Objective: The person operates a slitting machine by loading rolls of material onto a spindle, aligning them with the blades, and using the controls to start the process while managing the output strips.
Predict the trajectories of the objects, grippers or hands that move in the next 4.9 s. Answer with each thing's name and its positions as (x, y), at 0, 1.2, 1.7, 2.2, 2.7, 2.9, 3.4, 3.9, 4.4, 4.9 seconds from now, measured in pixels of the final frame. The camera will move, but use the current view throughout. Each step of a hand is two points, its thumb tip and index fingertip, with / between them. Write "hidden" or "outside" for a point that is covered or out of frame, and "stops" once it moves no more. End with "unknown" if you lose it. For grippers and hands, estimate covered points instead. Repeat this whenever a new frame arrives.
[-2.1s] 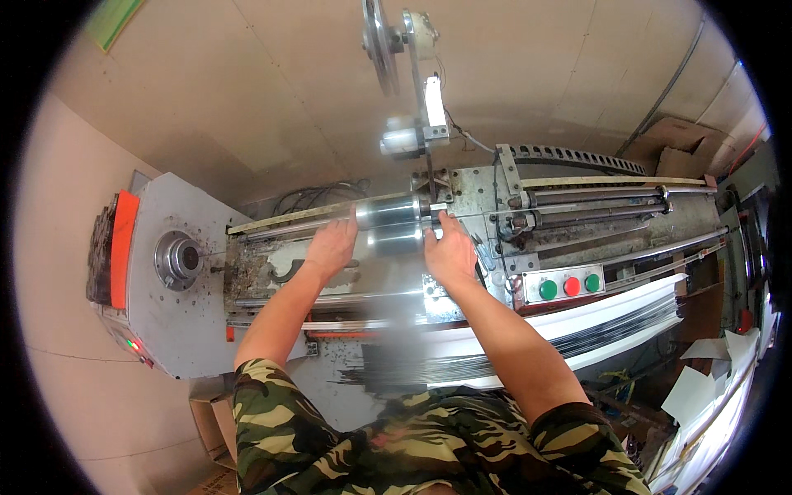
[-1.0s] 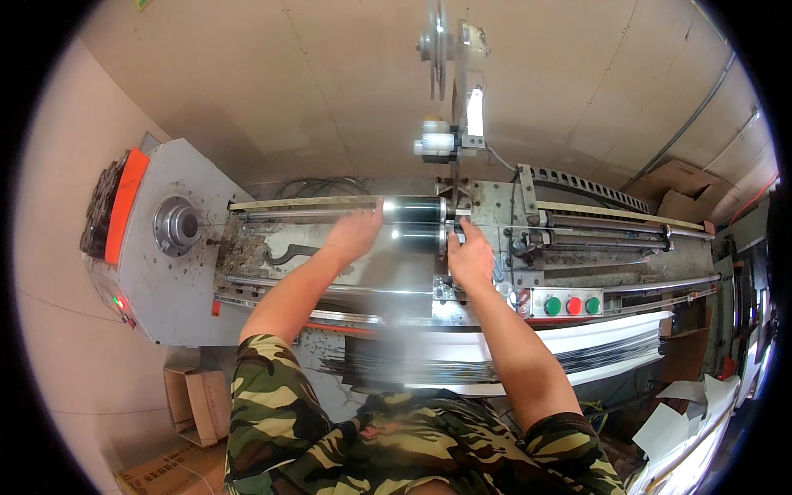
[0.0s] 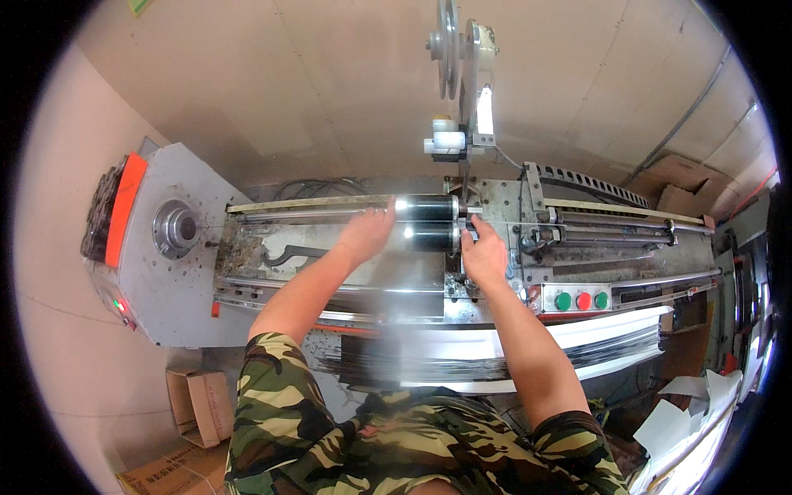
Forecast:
left hand: (380, 227)/(389, 198) (380, 229)/(390, 199) (381, 228)/(391, 200) (382, 228)/(393, 199) (388, 229)/(396, 199) (391, 229)/(397, 200) (395, 228)/(399, 198) (397, 228)/(401, 198) (393, 229)/(399, 201) (387, 229)/(395, 201)

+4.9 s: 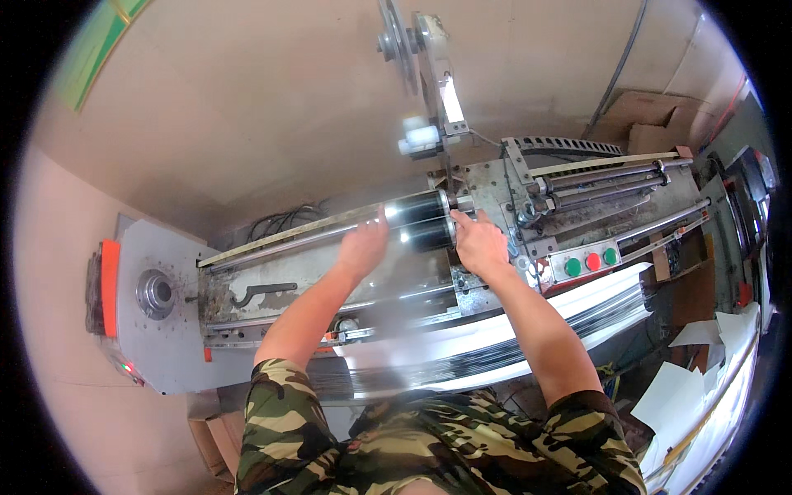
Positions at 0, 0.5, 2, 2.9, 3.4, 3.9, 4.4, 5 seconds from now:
thin black rod: (396, 228) (396, 228) (399, 229) (384, 222) (332, 293) (346, 346) (454, 366) (465, 365)
sliding machine carriage with rollers: (455, 220) (461, 218) (494, 213) (492, 223) stops
left hand: (376, 237)/(378, 207) (385, 237)/(386, 207) (422, 227)/(420, 207) (404, 230)/(404, 215) (253, 299)/(254, 295) (254, 347)/(253, 341) (320, 372)/(318, 365) (348, 371)/(345, 367)
right hand: (461, 227)/(455, 214) (467, 226)/(461, 214) (519, 213)/(520, 195) (423, 227)/(412, 207) (536, 282)/(532, 271) (478, 324)/(477, 316) (546, 337)/(549, 330) (551, 336)/(554, 331)

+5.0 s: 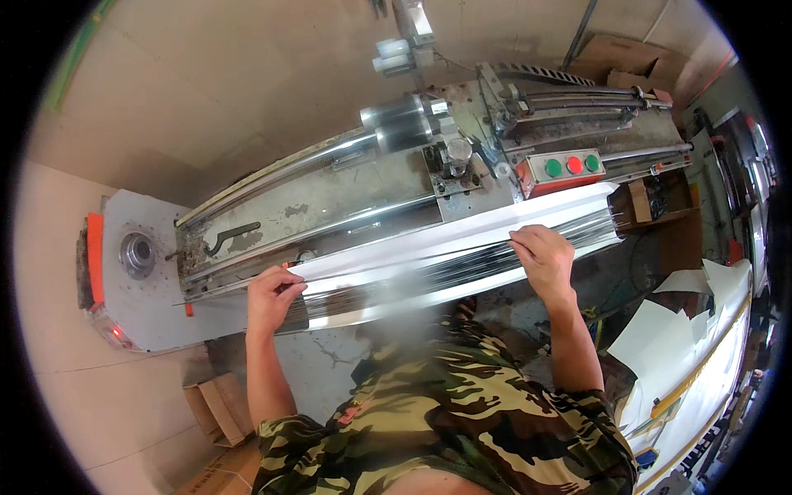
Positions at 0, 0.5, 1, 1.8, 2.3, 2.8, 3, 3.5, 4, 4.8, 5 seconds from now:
thin black rod: (408, 261) (404, 264) (342, 260) (464, 278) hidden hidden hidden hidden hidden hidden hidden
thin black rod: hidden hidden hidden hidden hidden hidden (547, 250) (572, 244) (563, 251) (698, 221) (700, 214)
left hand: (302, 288)/(298, 282) (288, 292)/(282, 286) (235, 291)/(225, 288) (362, 299)/(355, 289) (432, 263)/(429, 250) (434, 268)/(432, 263) (436, 269)/(433, 265) (477, 285)/(474, 251) (491, 281)/(487, 247) (630, 200)/(626, 184) (644, 200)/(638, 186)
right hand: (515, 242)/(517, 235) (521, 245)/(522, 239) (467, 234)/(468, 229) (520, 286)/(525, 275) (537, 328)/(539, 326) (590, 277)/(589, 274) (604, 274)/(600, 274) (620, 237)/(619, 230) (600, 242)/(595, 235) (715, 239)/(712, 244) (748, 271)/(747, 276)

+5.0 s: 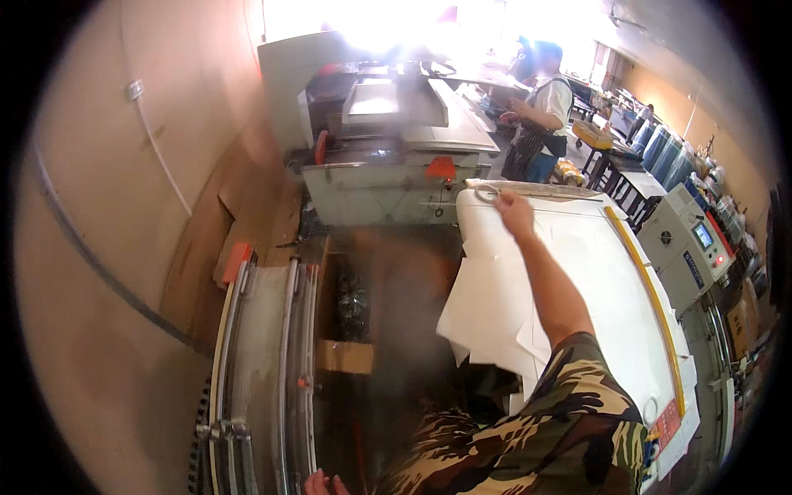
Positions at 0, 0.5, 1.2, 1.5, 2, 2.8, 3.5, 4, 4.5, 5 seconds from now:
thin black rod: (379, 363) (350, 371) (294, 383) (324, 493) outside hidden hidden hidden hidden outside
left hand: (338, 476)/(320, 468) (361, 395)/(345, 391) (336, 393)/(288, 388) outside/(337, 494) outside unknown
right hand: (495, 200)/(498, 201) (505, 159)/(515, 140) (294, 303)/(294, 332) (309, 490)/(288, 479) outside unknown

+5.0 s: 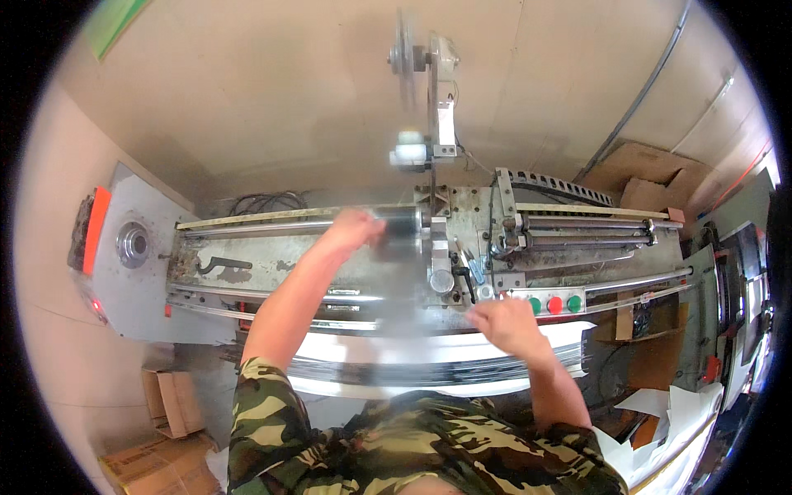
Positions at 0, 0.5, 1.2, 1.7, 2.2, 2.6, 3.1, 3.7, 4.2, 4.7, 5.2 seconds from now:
thin black rod: (460, 314) (431, 234) (431, 226) (434, 227) (434, 228) (446, 223) stops
left hand: (385, 222)/(379, 232) (405, 225)/(405, 228) (391, 226)/(389, 226) (402, 232)/(400, 224) (402, 230)/(401, 226) (402, 227)/(398, 223) (406, 231)/(407, 226) (406, 225)/(405, 209) (410, 229)/(410, 208) (406, 252)/(410, 234) (389, 243)/(396, 228)
right hand: (469, 316)/(476, 318) (444, 238)/(449, 238) (444, 226)/(448, 224) (447, 227)/(452, 225) (448, 228)/(453, 223) (467, 224)/(469, 222) (469, 226)/(474, 222) (467, 228)/(469, 219) (469, 223)/(475, 221) (462, 238)/(472, 226) (564, 297)/(583, 282)

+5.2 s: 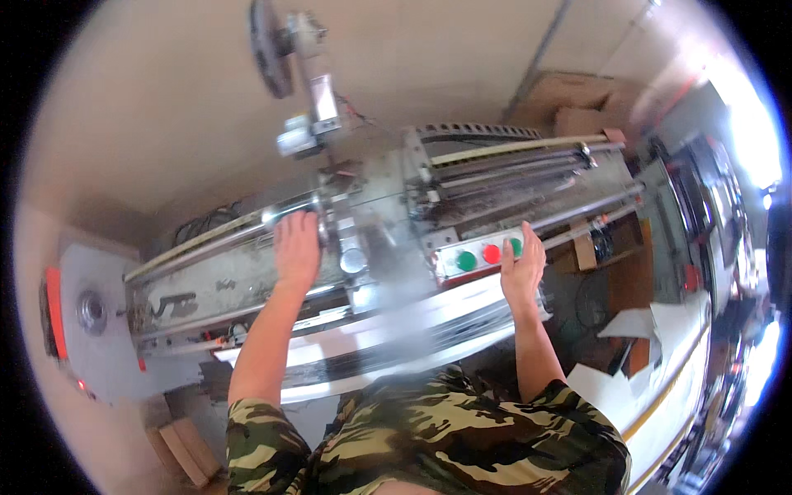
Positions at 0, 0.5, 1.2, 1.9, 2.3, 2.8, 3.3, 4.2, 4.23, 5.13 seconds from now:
thin black rod: (365, 203) (349, 211) (330, 210) (312, 209) (314, 221) (283, 222) (273, 237) (268, 249) (266, 249) (249, 250)
sliding machine carriage with rollers: (342, 223) (333, 227) (328, 237) (282, 240) (262, 266) (259, 237) (265, 247) (262, 254) (259, 252) (251, 252)
left hand: (309, 235)/(312, 218) (303, 225)/(304, 213) (297, 230)/(298, 224) (254, 241)/(254, 230) (257, 276)/(241, 252) (144, 253)/(151, 255) (159, 260)/(140, 251) (236, 280)/(233, 264) (234, 280)/(231, 263) (223, 268)/(212, 247)
right hand: (506, 244)/(524, 224) (479, 268)/(485, 264) (377, 367)/(381, 364) (384, 379)/(389, 375) (288, 326)/(282, 311) (263, 287)/(258, 275) (262, 297)/(257, 281) (261, 312)/(254, 309) (257, 312)/(251, 309) (296, 326)/(310, 281)

